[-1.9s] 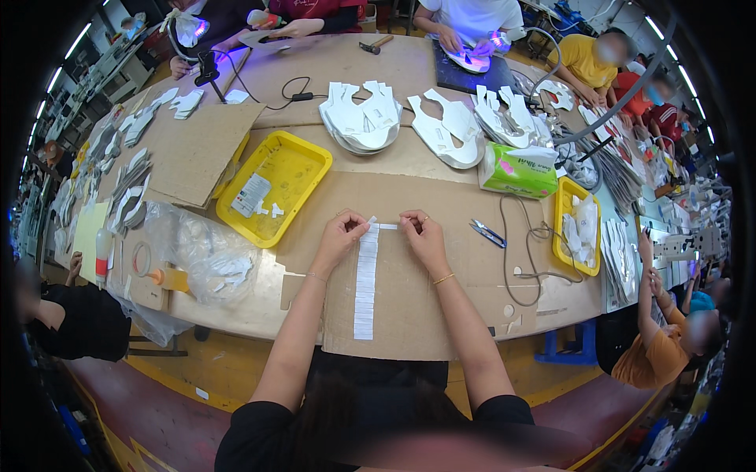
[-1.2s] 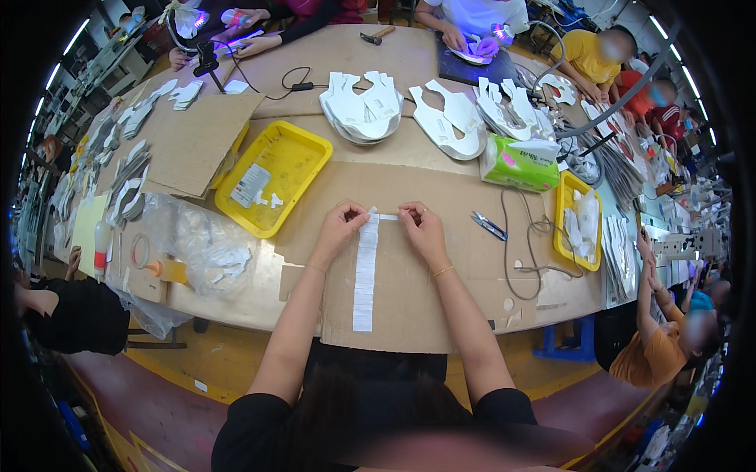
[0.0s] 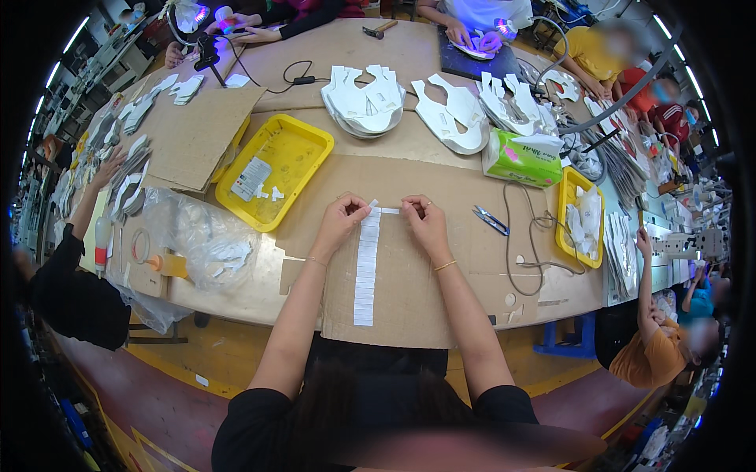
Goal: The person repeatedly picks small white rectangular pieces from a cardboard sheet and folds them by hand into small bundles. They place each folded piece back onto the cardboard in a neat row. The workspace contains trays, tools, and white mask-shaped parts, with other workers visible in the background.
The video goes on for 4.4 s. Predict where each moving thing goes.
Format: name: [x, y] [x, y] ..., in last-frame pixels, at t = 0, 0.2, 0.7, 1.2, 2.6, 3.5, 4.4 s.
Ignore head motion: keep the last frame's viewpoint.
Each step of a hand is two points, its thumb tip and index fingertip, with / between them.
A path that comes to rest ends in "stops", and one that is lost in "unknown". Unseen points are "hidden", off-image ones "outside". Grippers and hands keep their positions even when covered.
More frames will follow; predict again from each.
small white rectangular piece: [373, 204] [373, 204] [374, 204] [347, 189] [393, 265] [378, 265] [379, 265]
white mask-shaped part: [452, 119] [452, 119] [452, 119] [452, 119] [452, 119] [452, 119] [477, 53]
right hand: [405, 204]/[405, 202] [408, 201]/[407, 200] [454, 181]/[446, 178] [374, 285]/[365, 277] [367, 336]/[360, 317] [469, 148]/[469, 146] [489, 94]/[482, 88]

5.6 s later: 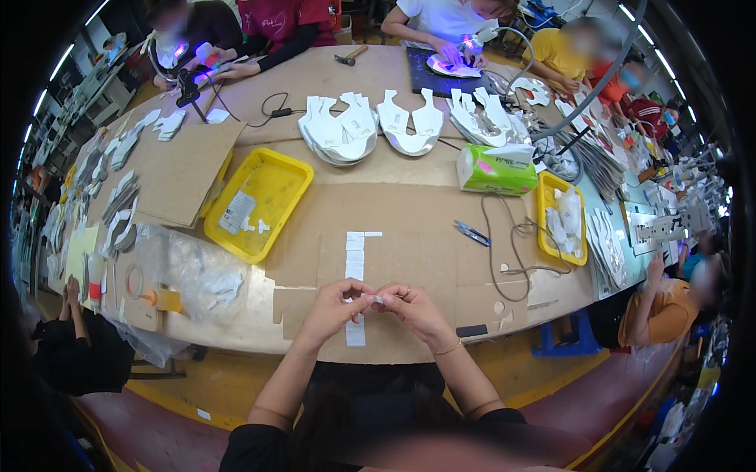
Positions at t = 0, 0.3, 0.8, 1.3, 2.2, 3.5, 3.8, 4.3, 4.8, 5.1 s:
right hand: [385, 295]/[376, 298] [380, 303]/[376, 302] [381, 307]/[379, 305] stops

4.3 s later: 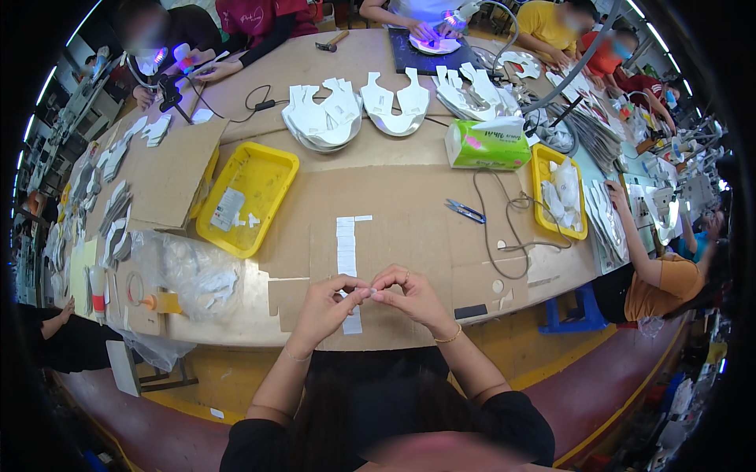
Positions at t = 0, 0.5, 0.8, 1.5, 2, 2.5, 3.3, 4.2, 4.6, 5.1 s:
small white rectangular piece: [372, 291] [374, 293] [373, 294] [373, 292] [374, 291] [378, 291] [383, 307] [386, 319] [383, 306] [383, 304]
left hand: [366, 291]/[367, 286] [368, 294]/[368, 288] [367, 294]/[368, 288] [366, 292]/[366, 287] [367, 290]/[368, 285] [366, 290]/[367, 283] [368, 310]/[374, 300] [370, 320]/[377, 310] [366, 305]/[364, 305] [363, 313]/[360, 311]

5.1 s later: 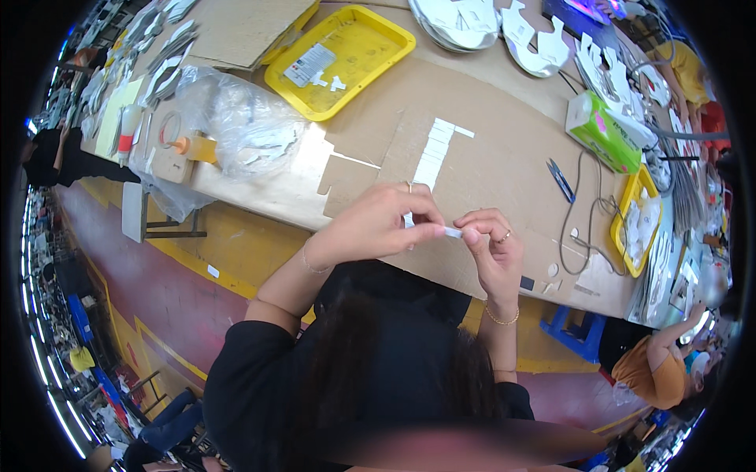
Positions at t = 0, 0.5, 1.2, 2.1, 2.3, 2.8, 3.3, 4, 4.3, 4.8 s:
small white rectangular piece: [452, 232] [340, 85] [340, 85] [340, 85] [340, 85] [340, 85] [340, 85] hidden hidden hidden
small white rectangular piece: [464, 132] [464, 132] [464, 132] [469, 133] [475, 132] [498, 155] [483, 212] [483, 258] [475, 260] [474, 259]
left hand: [436, 235]/[433, 231] [335, 72]/[314, 66] [451, 137]/[448, 129] [457, 128]/[454, 124] [465, 125]/[462, 121] [475, 150]/[476, 145] [465, 210]/[466, 200] [463, 258]/[476, 251] [457, 263]/[473, 252] [461, 260]/[481, 244]
right hand: [461, 233]/[462, 230] [461, 232]/[462, 227] [451, 239]/[456, 229] [445, 234]/[451, 219] [443, 232]/[450, 217] [454, 219]/[461, 207] [482, 222]/[477, 214] [464, 270]/[478, 255] [464, 271]/[480, 261] [465, 268]/[479, 261]

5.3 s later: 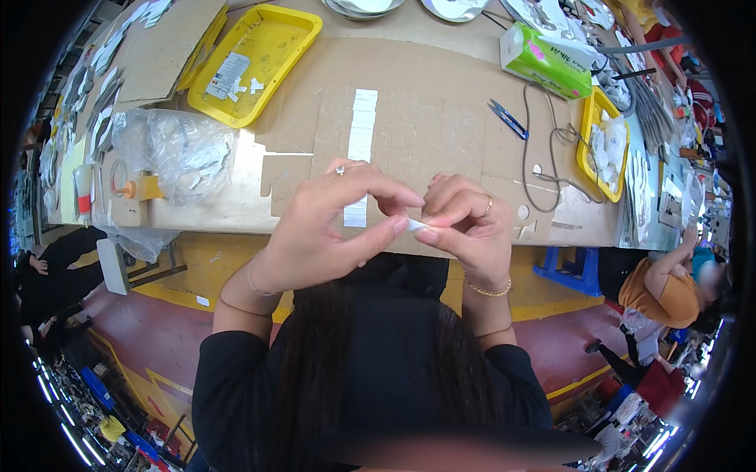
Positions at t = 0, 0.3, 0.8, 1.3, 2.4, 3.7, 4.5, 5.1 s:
small white rectangular piece: [413, 224] [410, 210] [289, 87] [242, 88] stops
small white rectangular piece: [366, 93] [366, 93] [366, 93] [366, 93] [366, 93] [418, 140] [427, 196] [431, 252]
left hand: [400, 223]/[410, 197] [393, 209]/[396, 182] [284, 102]/[281, 90] [237, 87]/[234, 82] [360, 97]/[357, 91] [404, 138]/[406, 128] [407, 202]/[413, 189] [405, 254]/[412, 249]
right hand: [415, 240]/[425, 222] [416, 236]/[420, 209] [420, 200]/[430, 146] [415, 196]/[425, 159] [394, 210]/[398, 187] [428, 168]/[425, 157] [418, 212]/[429, 198] [408, 258]/[434, 248]

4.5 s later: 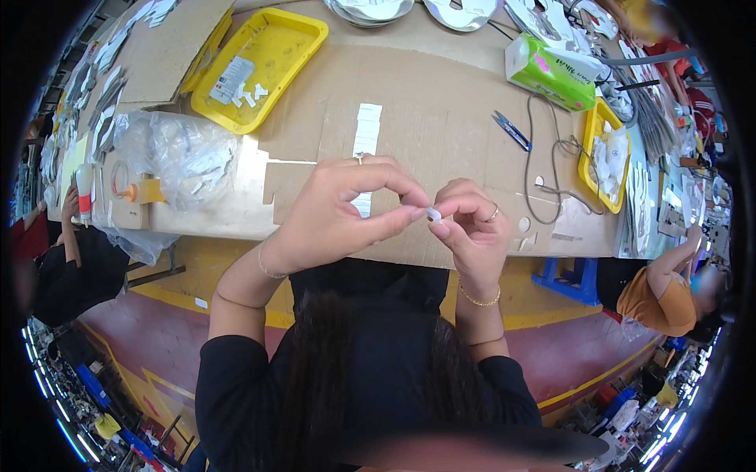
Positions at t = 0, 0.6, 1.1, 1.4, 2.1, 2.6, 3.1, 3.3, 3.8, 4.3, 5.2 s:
small white rectangular piece: [433, 215] [436, 270] [436, 255] [415, 215] [235, 94] hidden hidden hidden hidden hidden hidden
small white rectangular piece: [371, 107] [371, 107] [371, 107] [371, 107] [371, 107] [371, 107] [371, 107] [373, 108] [371, 103] [384, 124] [408, 219]
left hand: [412, 217]/[419, 206] [410, 270]/[417, 267] [406, 255]/[416, 250] [399, 219]/[400, 196] [240, 90]/[238, 86] [330, 106]/[331, 99] [366, 108]/[362, 105] [367, 108]/[362, 106] [358, 100]/[355, 102] [360, 118]/[361, 121] [386, 219]/[395, 207]
right hand: [423, 227]/[434, 214] [412, 274]/[438, 265] [415, 266]/[440, 253] [422, 262]/[430, 208] [415, 228]/[424, 223] [403, 214]/[406, 198] [415, 241]/[438, 229] [394, 224]/[400, 210] [386, 230]/[393, 227] [399, 220]/[402, 217] [410, 230]/[410, 217]

